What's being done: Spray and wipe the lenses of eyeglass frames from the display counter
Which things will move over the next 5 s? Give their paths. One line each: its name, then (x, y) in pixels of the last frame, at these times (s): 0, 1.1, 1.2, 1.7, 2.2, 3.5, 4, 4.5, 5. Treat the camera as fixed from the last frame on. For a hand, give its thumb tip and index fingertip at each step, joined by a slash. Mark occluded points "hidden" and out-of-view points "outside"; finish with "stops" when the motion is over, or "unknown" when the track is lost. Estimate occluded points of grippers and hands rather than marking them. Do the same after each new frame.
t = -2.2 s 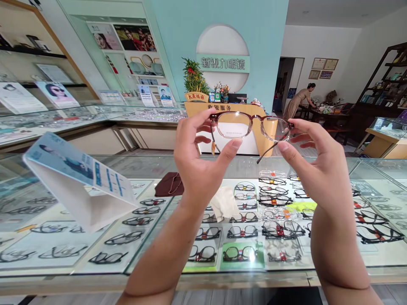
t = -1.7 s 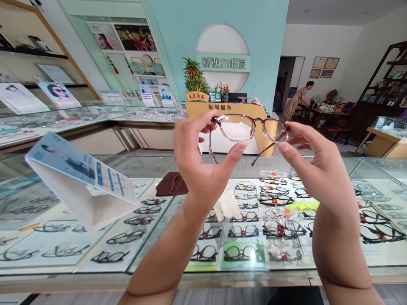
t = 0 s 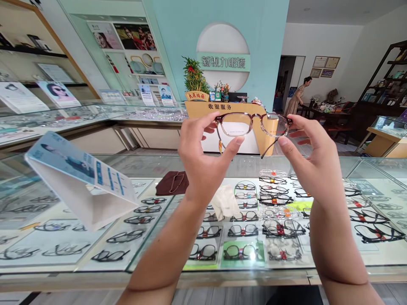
tortoiseshell eyeglasses: (256, 125) (254, 120) (251, 121) (248, 124) (250, 128) (254, 129) (249, 130) (245, 131) (263, 149)
left hand: (245, 138)/(222, 116) (240, 139)/(220, 108) (241, 139)/(218, 108) (240, 138)/(202, 107) (245, 145)/(203, 108) (251, 146)/(213, 107) (249, 146)/(209, 106) (234, 132)/(209, 121) (237, 125)/(246, 135)
right hand: (279, 138)/(280, 117) (277, 138)/(287, 104) (273, 142)/(283, 105) (284, 135)/(281, 107) (297, 125)/(282, 111) (300, 127)/(280, 113) (291, 129)/(279, 119) (291, 127)/(279, 125) (254, 156)/(249, 131)

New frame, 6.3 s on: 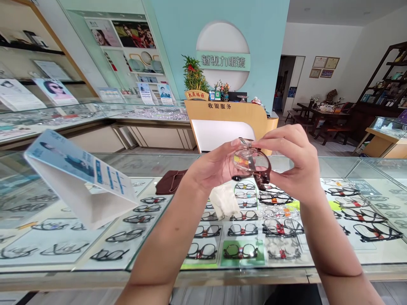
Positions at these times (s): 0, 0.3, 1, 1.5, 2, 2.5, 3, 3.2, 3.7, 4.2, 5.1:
tortoiseshell eyeglasses: (252, 162) (255, 161) (248, 143) (248, 134) (269, 159) (316, 194) (328, 205) (329, 199) hidden hidden hidden
left hand: (244, 133)/(248, 148) (247, 133)/(250, 142) (230, 124)/(239, 129) (244, 144)/(213, 110) (269, 180)/(253, 142) (263, 198)/(256, 178) (257, 204)/(253, 185) (258, 204)/(253, 185) (249, 205)/(253, 185) stops
right hand: (247, 167)/(246, 147) (252, 161)/(247, 141) (253, 165)/(259, 156) (291, 126)/(274, 129) (273, 163)/(271, 165) (314, 189)/(316, 190) (323, 200)/(326, 200) (325, 194)/(327, 195) (324, 194)/(331, 202) (319, 193)/(325, 199) (319, 173)/(323, 175)

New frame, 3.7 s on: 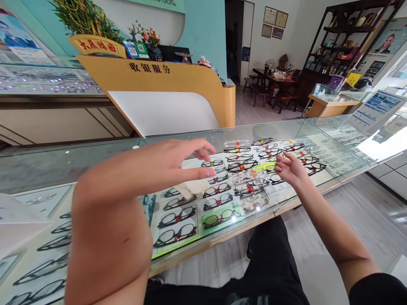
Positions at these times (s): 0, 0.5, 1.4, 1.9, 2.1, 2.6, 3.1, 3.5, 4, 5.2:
black-framed eyeglasses: hidden hidden hidden (269, 150) (269, 143) (228, 150) (219, 152) (216, 151) (218, 152) (221, 152)
left hand: (214, 174)/(216, 156) (215, 171)/(214, 158) (217, 172)/(216, 158) (221, 170)/(215, 159) (221, 166)/(215, 156) (207, 144)/(202, 149) (220, 154)/(219, 155) (214, 152)/(213, 155) (216, 154)/(213, 158) (185, 136)/(181, 150)
right hand: (280, 152)/(286, 156) (277, 152)/(281, 155) (277, 135)/(279, 136) (276, 134)/(278, 133) (280, 123)/(282, 123) (232, 130)/(232, 133) (232, 138)/(233, 149) (223, 146)/(225, 147) (220, 151)/(222, 152) (223, 152)/(225, 154)

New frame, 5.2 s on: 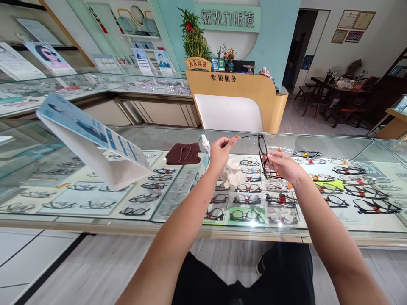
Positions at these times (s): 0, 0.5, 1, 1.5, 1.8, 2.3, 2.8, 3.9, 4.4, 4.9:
black-framed eyeglasses: (263, 156) (271, 148) (276, 142) (286, 140) (287, 140) (284, 144) (265, 151) stops
small white spray bottle: (206, 145) (206, 145) (206, 145) (205, 141) (206, 142) (232, 145) (233, 151) (245, 159) (204, 141) (207, 145)
left hand: (237, 135)/(231, 145) (244, 144)/(239, 142) (258, 157)/(255, 158) (211, 138)/(197, 128) (212, 146)/(208, 141) (239, 146)/(234, 143) (226, 131)/(237, 159) (250, 149)/(246, 161) (212, 144)/(209, 142) (206, 140)/(194, 133)
right hand: (266, 156)/(266, 158) (274, 146)/(274, 151) (278, 142)/(274, 146) (291, 138)/(286, 142) (294, 140)/(288, 144) (287, 145)/(284, 146) (266, 153)/(265, 155) stops

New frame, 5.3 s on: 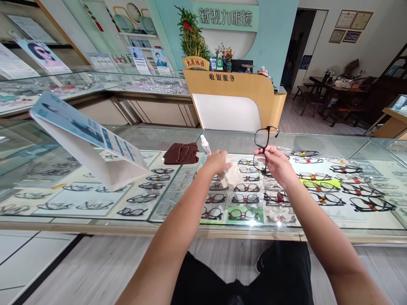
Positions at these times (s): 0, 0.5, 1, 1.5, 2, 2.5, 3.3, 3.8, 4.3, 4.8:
cream cleaning cloth: (230, 173) (230, 175) (230, 174) (229, 174) (231, 167) (247, 155) (259, 163) stops
left hand: (231, 163)/(228, 155) (230, 166)/(226, 160) (229, 168)/(223, 164) (229, 160)/(218, 165) (229, 150)/(225, 154) (245, 148)/(235, 151) (261, 159)/(258, 159) (264, 158)/(248, 158) (263, 157)/(257, 156) (263, 158)/(264, 158)

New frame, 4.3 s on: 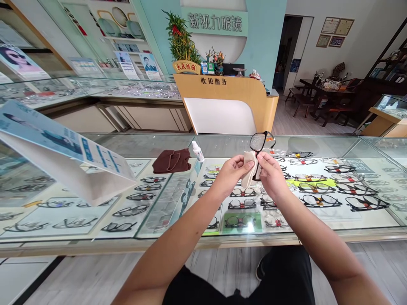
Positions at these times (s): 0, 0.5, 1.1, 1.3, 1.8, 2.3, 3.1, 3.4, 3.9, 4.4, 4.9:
left hand: (258, 161)/(252, 160) (258, 162)/(259, 162) (262, 173)/(256, 163) (255, 161)/(258, 163) (260, 166)/(255, 162) (260, 167)/(255, 163) (253, 158)/(250, 163) (256, 164)/(256, 165) (261, 167)/(252, 160) (254, 160)/(255, 165) (261, 166)/(256, 161)

